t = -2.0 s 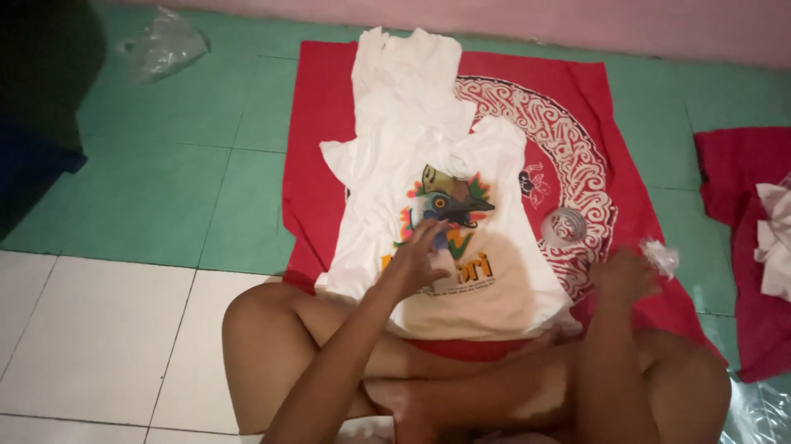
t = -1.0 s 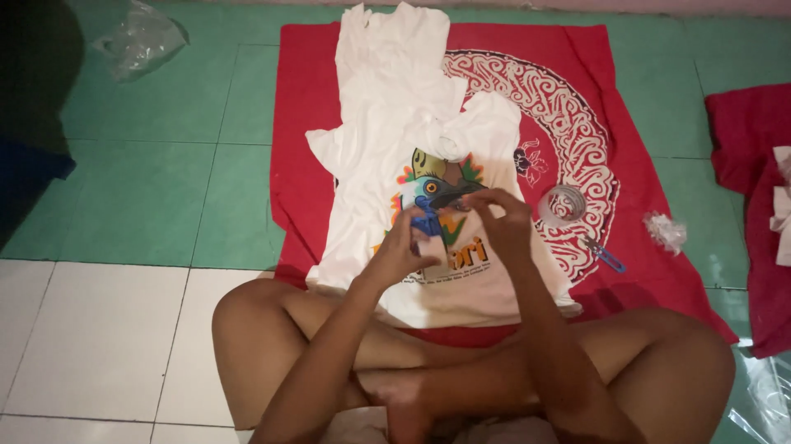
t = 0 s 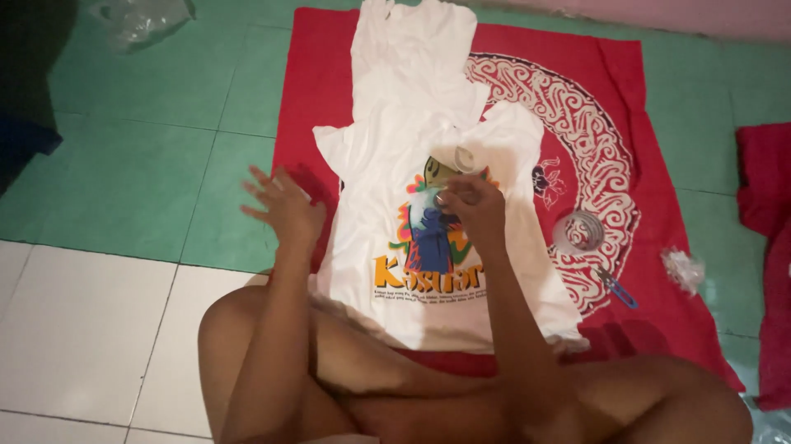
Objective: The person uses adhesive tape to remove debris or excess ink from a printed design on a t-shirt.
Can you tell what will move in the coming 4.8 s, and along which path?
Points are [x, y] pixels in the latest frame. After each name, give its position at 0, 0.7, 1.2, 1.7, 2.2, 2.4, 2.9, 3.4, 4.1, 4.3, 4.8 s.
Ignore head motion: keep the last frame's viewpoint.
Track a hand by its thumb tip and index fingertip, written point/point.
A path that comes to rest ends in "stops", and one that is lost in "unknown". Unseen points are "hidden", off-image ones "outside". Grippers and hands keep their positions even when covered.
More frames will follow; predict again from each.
small piece of clear tape: [442, 197] [415, 193] [416, 195] [418, 192] [421, 194] [422, 194] [423, 193] [424, 190] [425, 189] [425, 189] [418, 198]
left hand: [319, 208]/[276, 171] [420, 198]/[408, 168] [422, 213]/[412, 173] [415, 205]/[413, 186] [414, 200]/[410, 199] [415, 203]/[412, 201] [414, 199]/[411, 199] [416, 202]/[410, 198] [416, 199]/[413, 198] stops
right hand: [441, 196]/[449, 180] [422, 193]/[428, 184] [421, 191]/[423, 180] [429, 178]/[430, 173] [438, 176]/[439, 171] [440, 174]/[440, 170] [448, 171]/[448, 167] [453, 166]/[454, 163] [457, 165]/[457, 161] [459, 162]/[459, 159] [575, 187]/[585, 173]

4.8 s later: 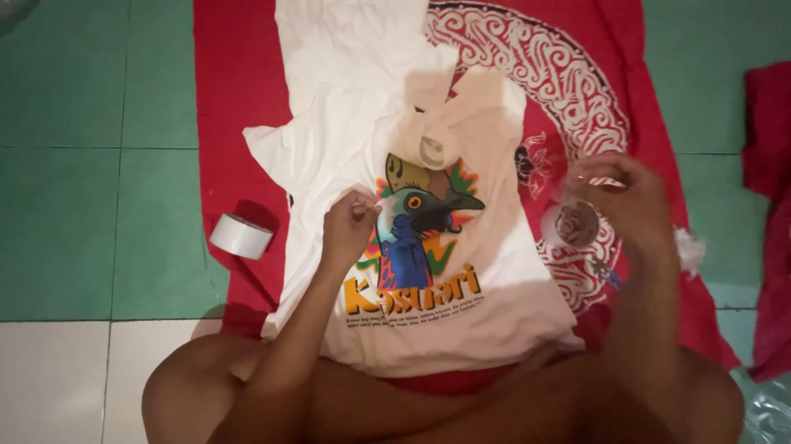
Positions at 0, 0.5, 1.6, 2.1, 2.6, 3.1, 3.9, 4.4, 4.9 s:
left hand: [378, 207]/[372, 212] [381, 209]/[376, 207] [380, 214]/[376, 199] [388, 217]/[374, 193] [386, 207]/[387, 207] [382, 205]/[386, 207] [379, 202]/[383, 207] stops
right hand: [568, 186]/[579, 166] [596, 216]/[613, 200] [415, 236]/[424, 221] [381, 212]/[392, 209] [388, 205]/[388, 207] [394, 204]/[391, 208] [392, 206]/[390, 206] [390, 203]/[391, 205] [393, 195]/[392, 198]

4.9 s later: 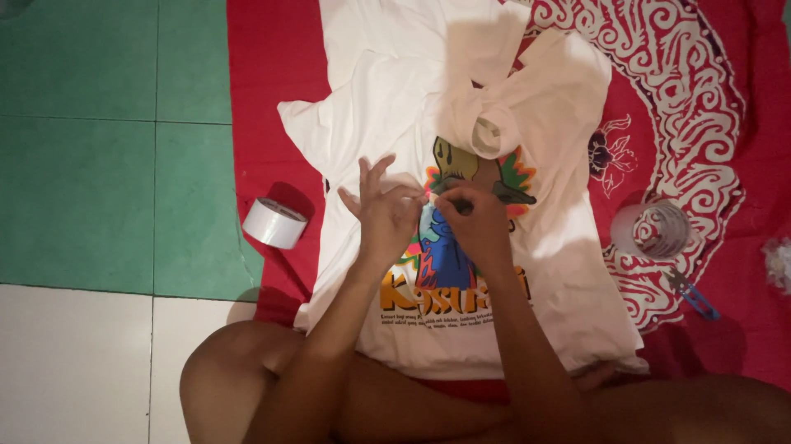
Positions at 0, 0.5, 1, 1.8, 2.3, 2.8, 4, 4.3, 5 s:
small piece of clear tape: [429, 199] [431, 197] [433, 197] [429, 196] [427, 193] [420, 201] [423, 199] [424, 198] [422, 225]
left hand: [426, 199]/[421, 199] [421, 198]/[420, 200] [419, 198]/[417, 200] [416, 198]/[413, 199] [413, 195]/[413, 196] [408, 196]/[411, 202] [412, 195]/[411, 197] [411, 194]/[413, 197] [432, 241]/[402, 171]
right hand: [440, 189]/[439, 191] [443, 197]/[443, 196] [451, 195]/[448, 198] [474, 192]/[470, 192] [537, 188]/[547, 199] outside [691, 232]/[701, 214] [706, 221]/[705, 219] [736, 225]/[741, 231]

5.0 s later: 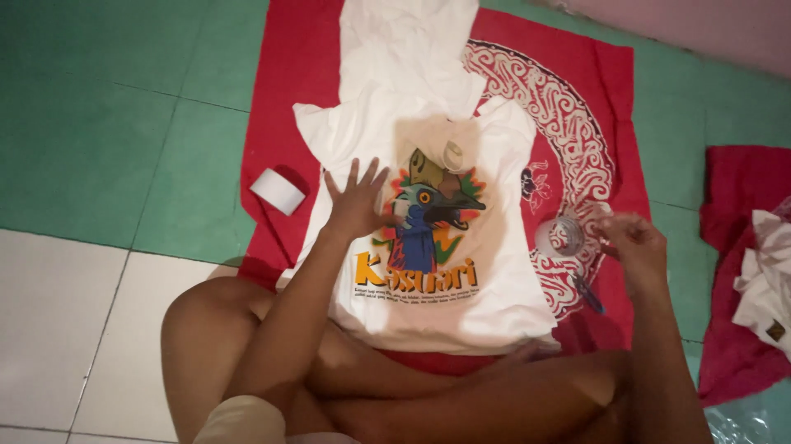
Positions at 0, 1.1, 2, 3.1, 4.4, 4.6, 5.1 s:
small piece of clear tape: [398, 211] [408, 190] [394, 182] [408, 183] [400, 186] [403, 186] [407, 186]
left hand: [406, 222]/[387, 168] [403, 218]/[401, 176] [402, 187]/[389, 187] [395, 181]/[380, 178] [383, 190]/[393, 176] [381, 189]/[392, 173] [382, 189]/[391, 168]
right hand: [606, 222]/[609, 226] [422, 186]/[428, 180] [409, 175]/[409, 178] [398, 186]/[426, 174] [396, 189]/[419, 168] [396, 188]/[419, 170] [412, 194]/[429, 175]

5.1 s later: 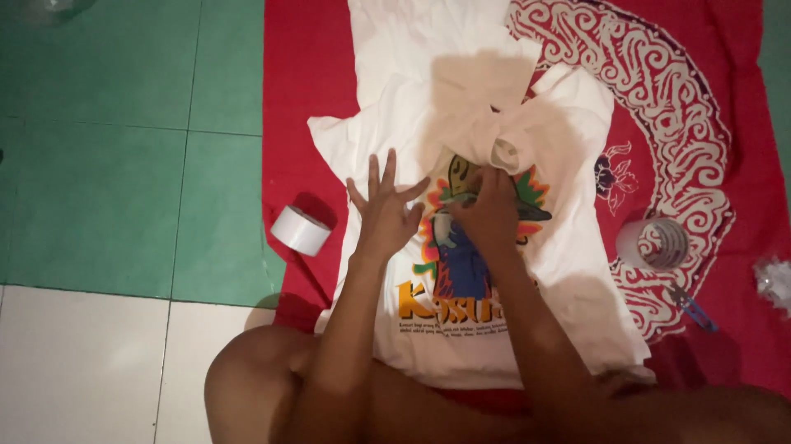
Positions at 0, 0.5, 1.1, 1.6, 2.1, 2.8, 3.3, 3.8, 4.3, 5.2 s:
small piece of clear tape: [450, 201] [438, 197] [442, 201] [443, 204] [446, 204] [456, 207] [468, 204] [514, 185] [472, 199] [442, 182]
left hand: [421, 209]/[429, 182] [430, 230]/[425, 173] [430, 231]/[426, 171] [432, 231]/[426, 169] [432, 230]/[426, 169] [431, 229]/[425, 170] [431, 230]/[425, 170] [429, 234]/[425, 172] [444, 200]/[449, 169] [442, 187]/[446, 191]
right hand: [457, 209]/[475, 185] [440, 194]/[434, 181] [432, 196]/[442, 189] [435, 204]/[436, 187] [442, 196]/[442, 194] [461, 206]/[462, 198] [483, 212]/[483, 203] [530, 191]/[529, 186] [493, 208]/[493, 195] [479, 202]/[472, 184]

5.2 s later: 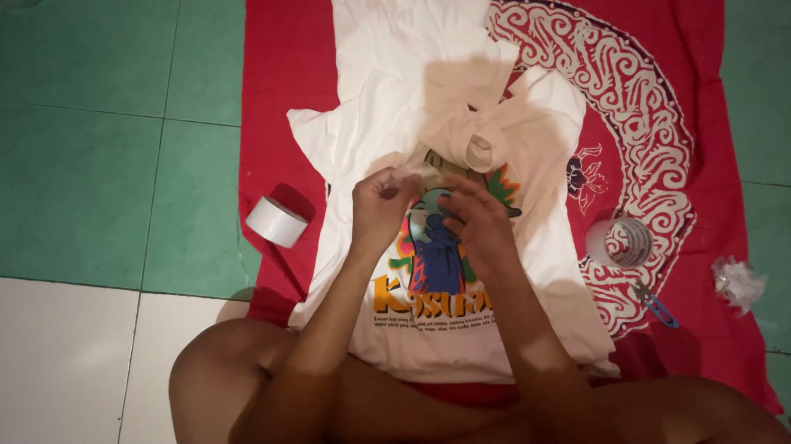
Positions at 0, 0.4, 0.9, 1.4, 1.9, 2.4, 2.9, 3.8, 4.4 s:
small piece of clear tape: [418, 175] [427, 191] [419, 216] [418, 219] [416, 217] [411, 217] [407, 216] [413, 224] [404, 220]
left hand: [417, 180]/[422, 184] [428, 188]/[426, 193] [408, 208]/[395, 229] [402, 213]/[394, 228] [406, 213]/[389, 221] [401, 211]/[389, 215] [397, 210]/[390, 216] [397, 212]/[389, 216] [396, 252]/[397, 170]
right hand: [455, 196]/[449, 179] [440, 192]/[455, 174] [436, 208]/[436, 208] [437, 209]/[437, 208] [429, 210]/[443, 209] [418, 217]/[440, 200] [405, 219]/[422, 202] [431, 219]/[449, 201] [404, 218]/[395, 211]

